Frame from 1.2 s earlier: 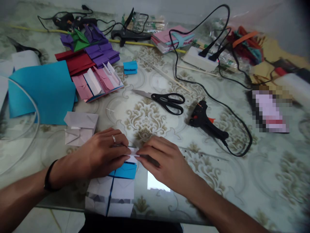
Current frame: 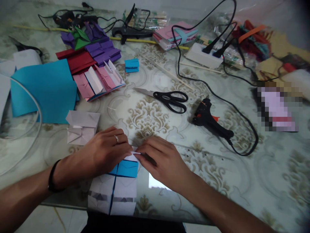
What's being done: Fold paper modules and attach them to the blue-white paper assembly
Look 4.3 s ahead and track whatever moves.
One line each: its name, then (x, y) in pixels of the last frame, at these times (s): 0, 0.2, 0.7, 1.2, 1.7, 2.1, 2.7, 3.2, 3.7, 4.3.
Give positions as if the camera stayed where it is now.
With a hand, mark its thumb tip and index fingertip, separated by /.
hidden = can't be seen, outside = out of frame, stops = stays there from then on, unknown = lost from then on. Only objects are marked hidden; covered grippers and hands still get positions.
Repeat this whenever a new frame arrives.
left hand: (131, 151)/(129, 154) (130, 149)/(127, 155) (130, 151)/(129, 155) (127, 151)/(126, 158) (129, 151)/(131, 157) (126, 147)/(131, 153) (127, 149)/(128, 155) (124, 139)/(125, 144) (120, 142)/(131, 147) (115, 156)/(122, 162)
right hand: (135, 154)/(137, 156) (136, 153)/(138, 157) (136, 154)/(134, 154) (136, 153)/(133, 152) (137, 155)/(134, 155) (135, 157)/(134, 157) (134, 159)/(132, 160) (134, 165)/(133, 167) stops

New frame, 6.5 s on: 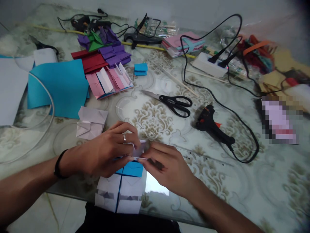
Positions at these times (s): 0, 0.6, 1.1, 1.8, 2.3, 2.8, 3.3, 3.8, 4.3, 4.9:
left hand: (132, 156)/(137, 161) (134, 154)/(131, 156) (134, 158)/(126, 158) (131, 153)/(125, 157) (129, 152)/(121, 159) (129, 150)/(128, 151) (128, 150)/(131, 155) (132, 152)/(132, 157) (133, 148)/(132, 155) (133, 151)/(130, 156)
right hand: (140, 156)/(142, 162) (141, 160)/(141, 160) (141, 160)/(143, 160) (143, 155)/(147, 162) (143, 155)/(144, 157) (142, 153)/(147, 157) (142, 154)/(141, 153) (140, 154)/(139, 156) (143, 152)/(142, 157) (142, 154)/(142, 159)

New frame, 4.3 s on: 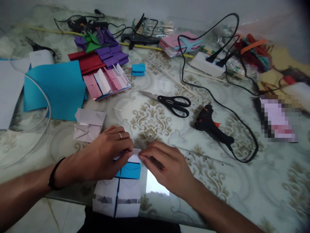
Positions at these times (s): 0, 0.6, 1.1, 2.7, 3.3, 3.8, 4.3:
blue and white folded paper assembly: (119, 181) (119, 181) (119, 180) (119, 174) stops
left hand: (131, 150)/(131, 157) (132, 153)/(128, 158) (132, 151)/(127, 158) (128, 145)/(130, 149) (128, 145)/(130, 149) (128, 145)/(130, 149) (127, 144)/(126, 149)
right hand: (141, 154)/(140, 159) (140, 156)/(141, 160) (137, 153)/(138, 155) (257, 106)/(263, 101) (264, 111)/(268, 106) (270, 108)/(273, 104) (284, 101)/(288, 98)

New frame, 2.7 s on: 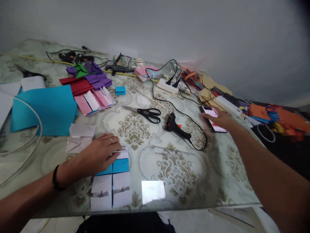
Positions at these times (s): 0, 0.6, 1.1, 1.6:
right hand: (203, 113)/(205, 110) (207, 116)/(209, 113) (210, 114)/(211, 111) (213, 110)/(215, 107)

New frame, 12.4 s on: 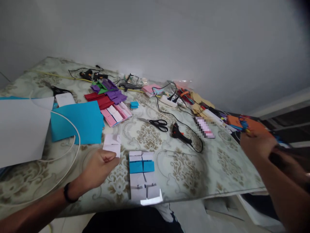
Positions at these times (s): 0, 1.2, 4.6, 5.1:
blue and white folded paper assembly: (143, 174) (149, 164) hidden hidden
left hand: (119, 157)/(103, 163) (137, 156)/(141, 158) unknown
right hand: (233, 123)/(237, 122) (155, 156)/(152, 158) unknown

